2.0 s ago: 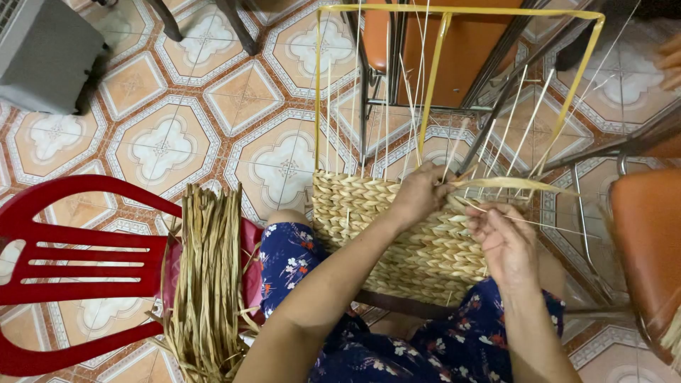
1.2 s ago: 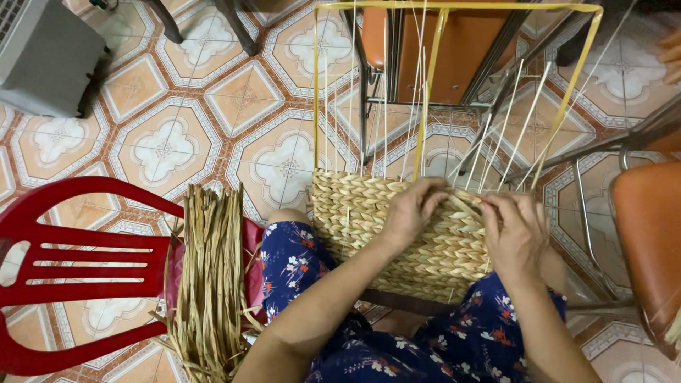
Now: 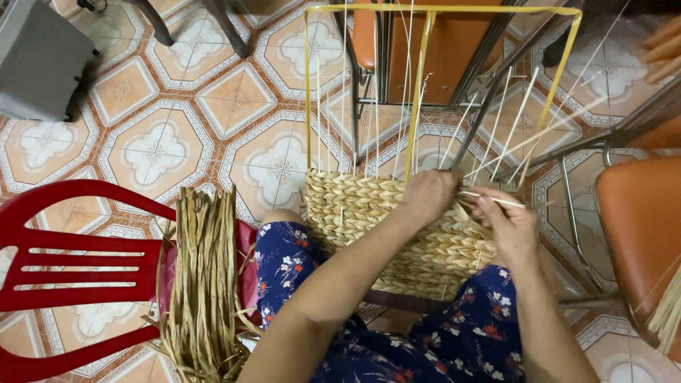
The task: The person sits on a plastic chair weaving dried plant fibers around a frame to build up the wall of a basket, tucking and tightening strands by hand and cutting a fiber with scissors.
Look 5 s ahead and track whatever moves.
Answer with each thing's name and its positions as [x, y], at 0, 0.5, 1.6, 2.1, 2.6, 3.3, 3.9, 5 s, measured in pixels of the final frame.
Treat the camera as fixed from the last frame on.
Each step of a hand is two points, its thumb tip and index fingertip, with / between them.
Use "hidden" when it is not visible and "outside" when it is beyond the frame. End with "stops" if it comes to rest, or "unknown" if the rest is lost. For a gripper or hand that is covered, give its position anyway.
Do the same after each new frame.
left hand: [444, 188]/[445, 188] [462, 188]/[460, 173] [457, 189]/[458, 193] [462, 189]/[457, 192] [470, 195]/[465, 190] [449, 178]/[453, 175] [482, 194]/[470, 195] [451, 195]/[458, 183]
right hand: [482, 201]/[478, 192] [494, 211]/[504, 213] [470, 217]/[477, 206] [476, 202]/[477, 193] [507, 204]/[499, 198] [501, 211]/[514, 213] [497, 205]/[498, 197] [511, 204]/[519, 208]

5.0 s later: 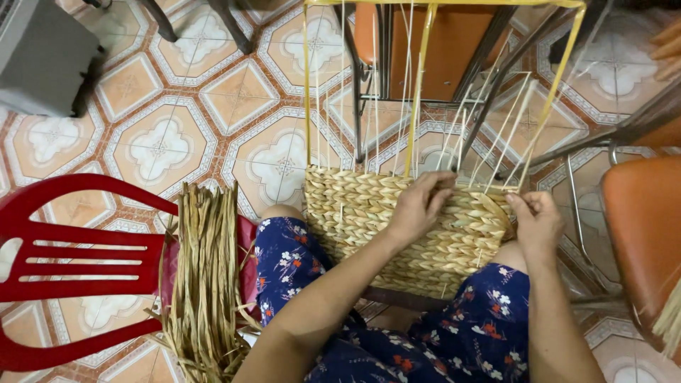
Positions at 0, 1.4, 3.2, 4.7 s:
woven basket panel on yellow frame: [406, 183] [410, 162] [426, 171] [401, 190]
long dried fiber strand: hidden hidden [208, 278] [671, 246]
left hand: [448, 189]/[456, 177] [309, 175]/[317, 178] [217, 231]/[217, 230] [456, 202]/[461, 191]
right hand: [511, 198]/[519, 203] [521, 178]/[520, 170] [536, 203]/[532, 193] [587, 232]/[591, 209]

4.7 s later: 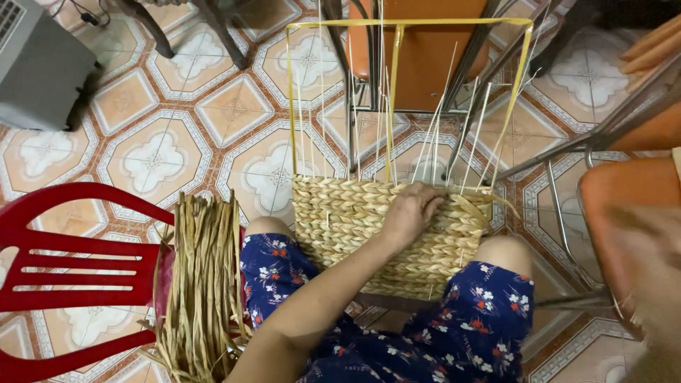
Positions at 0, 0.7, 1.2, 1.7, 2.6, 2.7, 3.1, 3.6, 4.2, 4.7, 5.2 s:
long dried fiber strand: [638, 229] [569, 264] [562, 275] [557, 292] [561, 271] [563, 262] [569, 251] [574, 239] [560, 243] [528, 269] [531, 268]
left hand: [442, 199]/[446, 188] [456, 204]/[450, 200] [457, 193]/[459, 198] [448, 195]/[451, 190] [457, 194]/[454, 190] [456, 197]/[452, 192] [454, 208]/[452, 205] [453, 186]/[450, 185] [461, 190]/[459, 191] [462, 190]/[460, 189] [474, 188]/[470, 192]
right hand: [563, 220]/[565, 198] [473, 202]/[475, 197] [463, 209]/[467, 203] [469, 212]/[468, 207] [482, 195]/[483, 191] [475, 194]/[476, 189] [457, 198]/[459, 192] [463, 221]/[473, 215] [480, 194]/[484, 179] [506, 194]/[496, 192] [499, 200]/[504, 200]

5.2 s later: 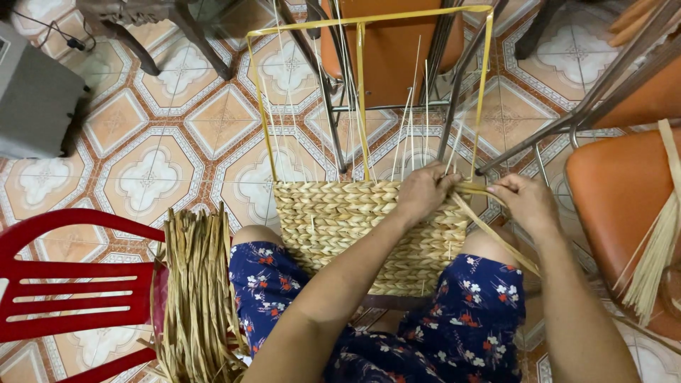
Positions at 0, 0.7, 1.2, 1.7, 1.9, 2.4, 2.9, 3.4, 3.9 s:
long dried fiber strand: [521, 259] [568, 276] [583, 276] [582, 193] [581, 167] [557, 151] [551, 158] [546, 161] [541, 164]
large metal scissors: hidden outside outside outside outside outside outside [543, 269] [493, 247]
left hand: [458, 182]/[456, 186] [456, 176]/[450, 180] [463, 203]/[462, 189] [465, 187]/[456, 183] [463, 194]/[460, 186] [449, 195]/[451, 191] [453, 195]/[455, 189] [455, 194]/[456, 189] [447, 188]/[456, 190]
right hand: [487, 190]/[493, 190] [477, 214]/[477, 199] [483, 206]/[485, 199] [497, 208]/[495, 202] [489, 187]/[491, 179] [527, 229]/[524, 227] outside [534, 281]/[551, 257] [490, 268]/[500, 251]

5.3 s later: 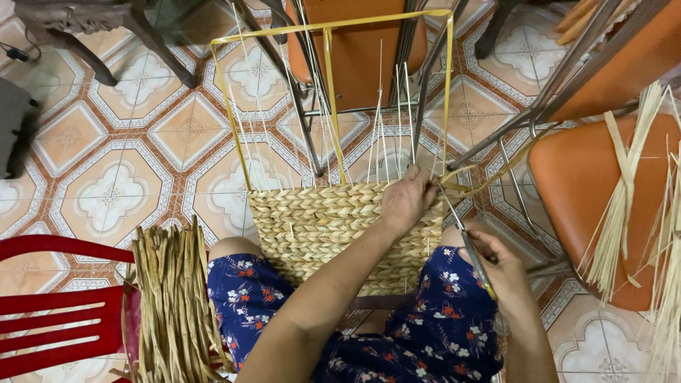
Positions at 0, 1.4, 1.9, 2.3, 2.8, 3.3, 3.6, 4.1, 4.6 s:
woven basket panel on yellow frame: [345, 189] [349, 195] [343, 194] [344, 194] [346, 194] [344, 189] [353, 202] [351, 212] [349, 215]
long dried fiber strand: [516, 157] [518, 168] [527, 160] [547, 169] [514, 271] [522, 244] [513, 231] [488, 221] [467, 213]
large metal scissors: [468, 243] [661, 230] [649, 247] [649, 247] [649, 247] hidden hidden hidden hidden
left hand: [436, 186]/[428, 186] [432, 199]/[438, 192] [437, 197]/[430, 190] [433, 191]/[427, 189] [433, 199]/[435, 194] [420, 194]/[429, 189] [423, 209]/[424, 209] [433, 200]/[429, 199] [435, 220]/[429, 216]
right hand: [462, 255]/[469, 237] [612, 239]/[633, 228] [469, 199]/[474, 195] [626, 159]/[633, 156] [483, 192]/[479, 186] [457, 181]/[450, 167] [441, 195]/[432, 191] unknown

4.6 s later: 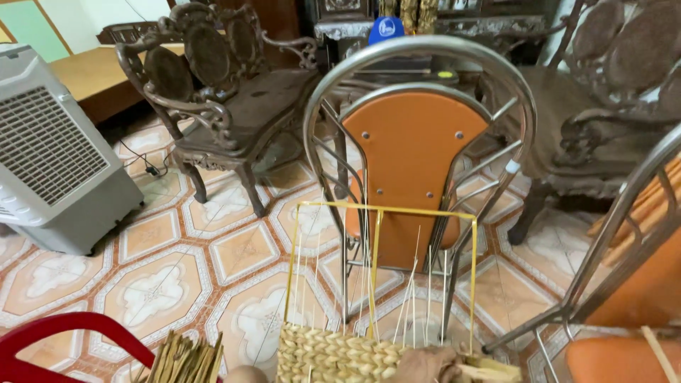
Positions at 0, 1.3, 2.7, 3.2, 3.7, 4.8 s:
woven basket panel on yellow frame: [370, 344] [369, 321] [369, 323] stops
long dried fiber strand: [495, 370] [477, 350] [465, 228] [517, 268] [543, 329] [460, 275]
left hand: [457, 368]/[452, 362] [459, 351]/[455, 337] [470, 322]/[464, 324] [455, 333]/[459, 324] [464, 315]/[461, 312] [441, 336]/[454, 328]
right hand: [467, 356]/[462, 342] [478, 322]/[480, 317] [479, 356]/[479, 348] [473, 341]/[474, 332] [474, 347]/[474, 329] [459, 330]/[462, 324]

